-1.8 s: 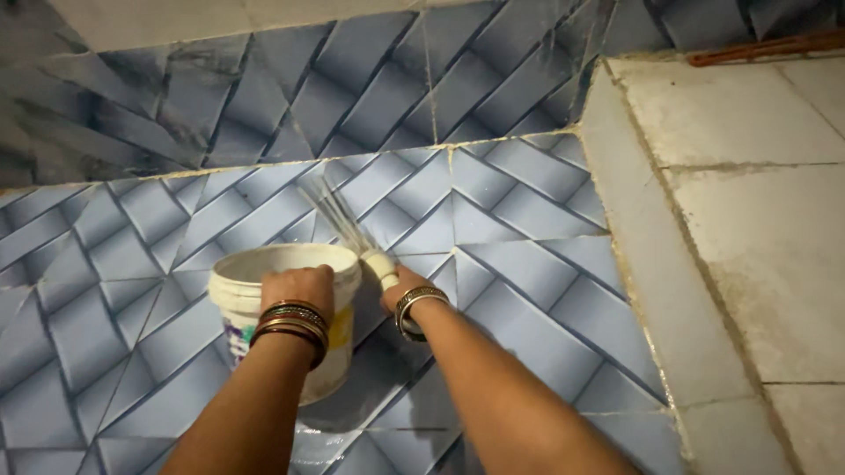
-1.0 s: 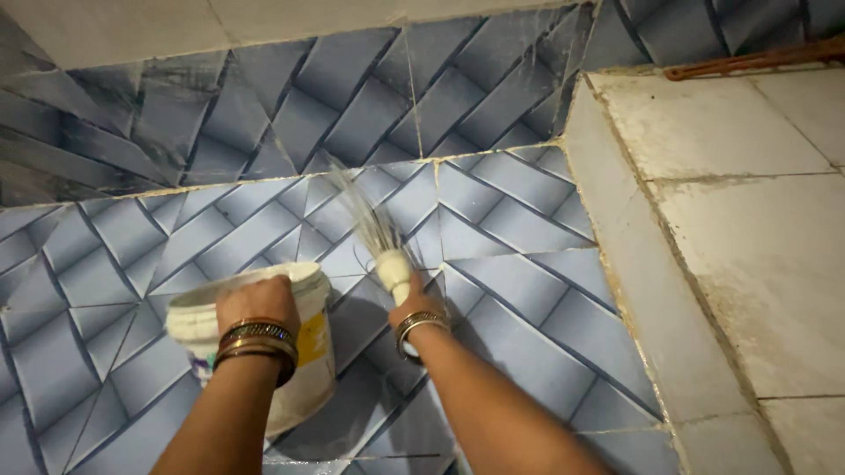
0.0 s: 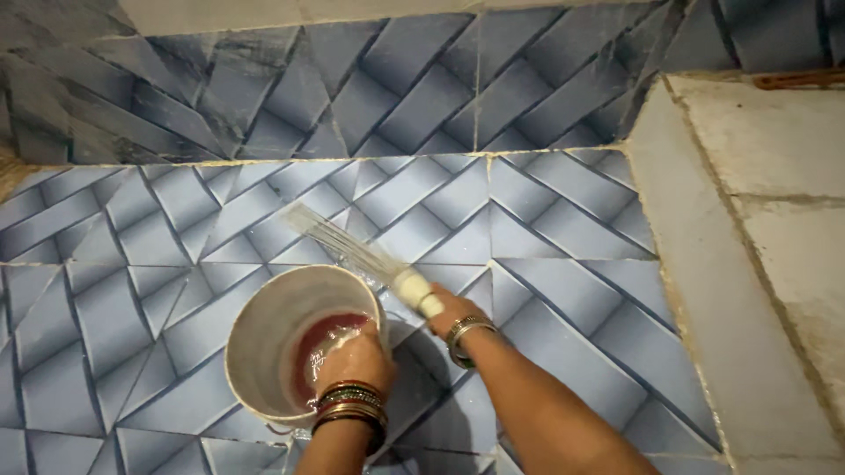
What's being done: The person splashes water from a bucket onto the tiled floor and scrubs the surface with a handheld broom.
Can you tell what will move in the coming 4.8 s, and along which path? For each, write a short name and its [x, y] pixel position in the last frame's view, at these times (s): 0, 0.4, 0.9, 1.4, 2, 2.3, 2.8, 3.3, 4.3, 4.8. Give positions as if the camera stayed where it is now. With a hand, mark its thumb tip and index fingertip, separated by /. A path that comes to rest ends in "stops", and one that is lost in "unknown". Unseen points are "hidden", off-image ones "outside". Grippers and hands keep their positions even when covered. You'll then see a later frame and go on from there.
white plastic bucket: [306, 346] [307, 349] [300, 349] [296, 340] [281, 320] [255, 309] [274, 292] [275, 312] [243, 319] [245, 322]
handheld broom with cream handle: [385, 267] [387, 268] [387, 270] [412, 256] [355, 272] [368, 244] [341, 230] [336, 240] [314, 223] [326, 227]
left hand: [380, 352]/[375, 334] [384, 357]/[377, 338] [370, 354]/[368, 340] [371, 341]/[360, 327] [358, 310]/[341, 306] [330, 289]/[290, 254] [350, 267]/[327, 233] [353, 307]/[337, 262] [309, 346]/[300, 270] [312, 347]/[300, 273]
right hand: [428, 328]/[432, 290] [428, 329]/[431, 283] [417, 334]/[423, 286] [425, 326]/[443, 278] [383, 334]/[388, 294] [371, 302]/[391, 280] [356, 274]/[359, 266] [360, 302]/[372, 265] [362, 264]/[360, 241] [363, 269]/[364, 242]

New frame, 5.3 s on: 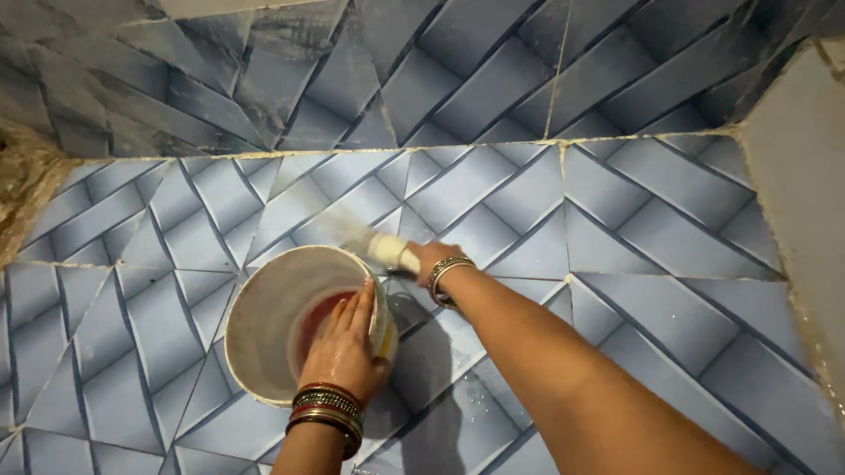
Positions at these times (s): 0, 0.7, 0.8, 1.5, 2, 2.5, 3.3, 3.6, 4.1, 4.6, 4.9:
white plastic bucket: [309, 327] [292, 308] [317, 318] [324, 312] [364, 248] [562, 192] stops
handheld broom with cream handle: [366, 241] [353, 220] [335, 215] [335, 169] [303, 164] [297, 219] [376, 187] [409, 258] [457, 267] [460, 278] [463, 250]
left hand: [382, 366]/[368, 277] [329, 292]/[344, 237] [303, 280]/[321, 228] [324, 251]/[334, 219] [427, 277]/[421, 248] [441, 328]/[415, 277] [387, 291]/[366, 257] [386, 328]/[366, 297] [388, 373]/[367, 346] [425, 351]/[402, 322] [442, 344]/[421, 315]
right hand: [420, 280]/[409, 250] [402, 274]/[399, 243] [399, 267]/[398, 237] [406, 202]/[388, 176] [349, 178]/[347, 163] [337, 248]/[345, 231] [419, 240]/[425, 207] [455, 331]/[456, 271] [480, 349]/[488, 300] [473, 360]/[488, 307] [465, 339]/[498, 296]

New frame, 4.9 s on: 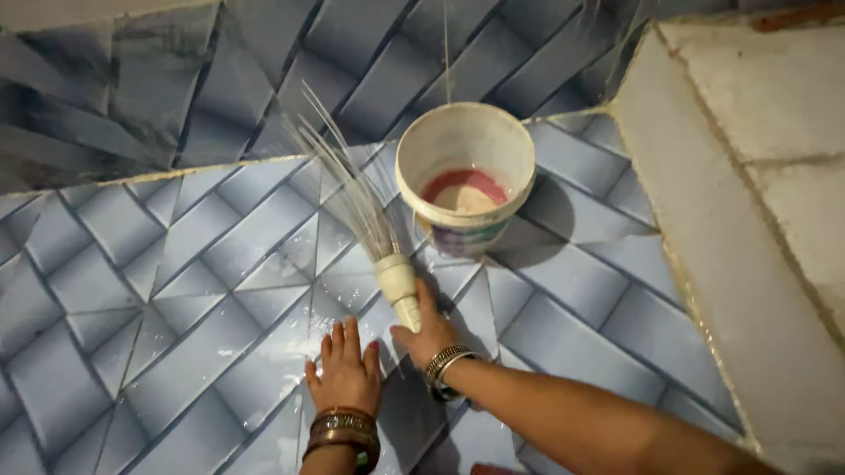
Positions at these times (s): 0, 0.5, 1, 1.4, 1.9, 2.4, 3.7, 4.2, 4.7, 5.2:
handheld broom with cream handle: [382, 245] [480, 235] [343, 298] [427, 286] [439, 269] [430, 264] [408, 278] [364, 264] [353, 247] [344, 299]
left hand: [374, 345]/[349, 319] [382, 344]/[361, 316] [374, 346]/[356, 353] [433, 348]/[402, 324] [438, 336]/[414, 330] [433, 331]/[418, 332] [441, 358]/[437, 360] [402, 327]/[381, 322] [398, 321]/[355, 309] [374, 352]/[340, 321]
right hand: [396, 334]/[423, 285] [470, 306]/[514, 290] [382, 383]/[399, 338] [423, 358]/[448, 320] [435, 349]/[457, 314] [430, 330]/[448, 304] [428, 361]/[451, 318] [409, 337]/[414, 283] [402, 306]/[401, 254] [426, 333]/[406, 283]

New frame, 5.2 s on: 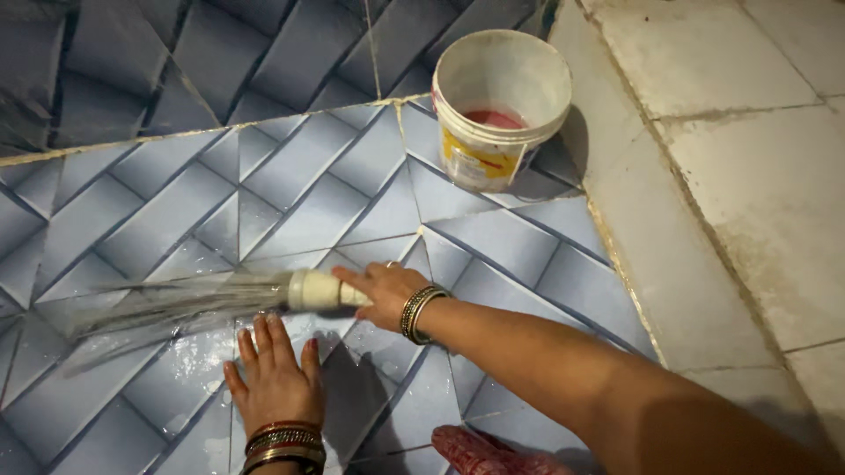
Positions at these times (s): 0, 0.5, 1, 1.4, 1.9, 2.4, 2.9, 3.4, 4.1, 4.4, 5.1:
handheld broom with cream handle: [271, 292] [257, 339] [252, 367] [285, 315] [269, 392] [277, 269] [240, 333] [226, 314] [198, 339] [200, 316] [50, 360]
left hand: [309, 342]/[268, 316] [284, 365]/[249, 337] [254, 374]/[211, 351] [246, 384]/[207, 361] [235, 381]/[195, 356] [238, 379]/[196, 355] [231, 362]/[191, 339] [221, 337]/[184, 312] [126, 355]/[88, 321] [128, 342]/[83, 321] [123, 375]/[76, 354]
right hand: [362, 316]/[337, 268] [353, 354]/[325, 307] [361, 379]/[316, 342] [372, 353]/[350, 297] [379, 419]/[331, 369] [354, 327]/[338, 270] [323, 382]/[300, 333] [299, 379]/[286, 325] [308, 377]/[275, 311] [267, 389]/[259, 321] [158, 406]/[151, 340]

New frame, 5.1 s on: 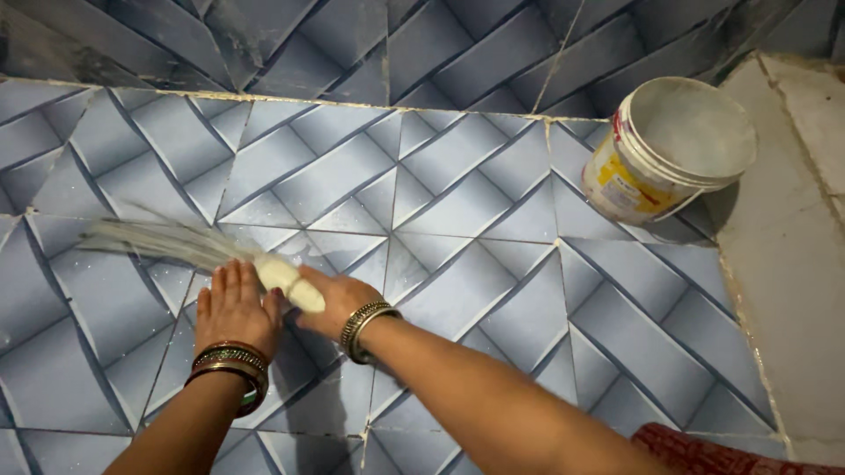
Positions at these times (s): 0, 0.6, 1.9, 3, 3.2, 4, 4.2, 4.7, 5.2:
handheld broom with cream handle: [238, 259] [270, 242] [305, 255] [202, 325] [201, 286] [281, 188] [311, 231] [316, 220] [318, 213]
left hand: [275, 290]/[242, 262] [297, 327]/[257, 312] [301, 295]/[259, 278] [276, 290]/[227, 277] [273, 261]/[225, 255] [272, 274]/[217, 269] [275, 276]/[220, 270] [276, 278]/[226, 269] [269, 284]/[219, 275]
right hand: [304, 325]/[305, 268] [315, 316]/[324, 258] [347, 334]/[357, 272] [334, 360]/[310, 303] [302, 327]/[301, 283] [363, 222]/[350, 177] [388, 280]/[369, 231] [390, 273]/[361, 217] [380, 278]/[367, 219]

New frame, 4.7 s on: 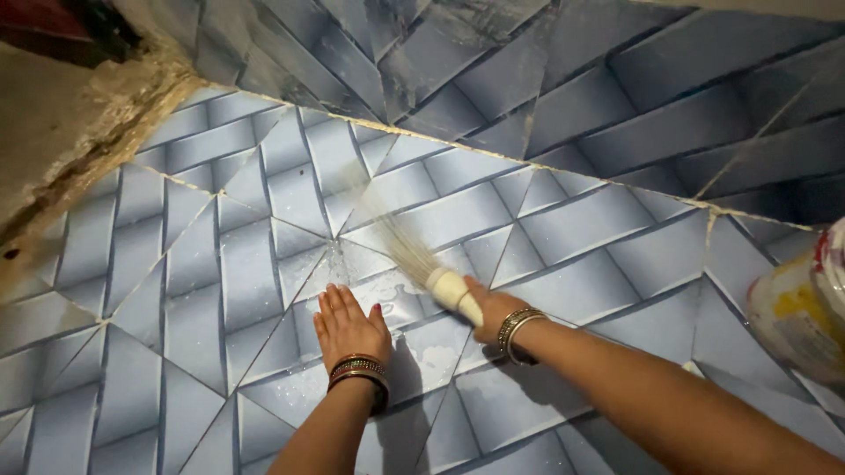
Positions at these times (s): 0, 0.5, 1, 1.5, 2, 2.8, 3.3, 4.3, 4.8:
handheld broom with cream handle: [422, 264] [426, 257] [400, 250] [378, 262] [420, 260] [417, 261] [457, 231] [454, 254] [413, 251]
left hand: [375, 307]/[339, 286] [367, 310]/[332, 290] [365, 308]/[327, 289] [374, 309]/[339, 286] [377, 309]/[343, 286] [386, 300]/[354, 276] [394, 299]/[363, 275] [405, 297]/[375, 268] [379, 298]/[349, 271]
right hand: [476, 334]/[464, 271] [466, 334]/[468, 273] [444, 322]/[446, 261] [428, 329]/[424, 271] [451, 348]/[450, 287] [417, 345]/[447, 295] [506, 301]/[503, 249] [507, 323]/[500, 270] [475, 314]/[465, 262]

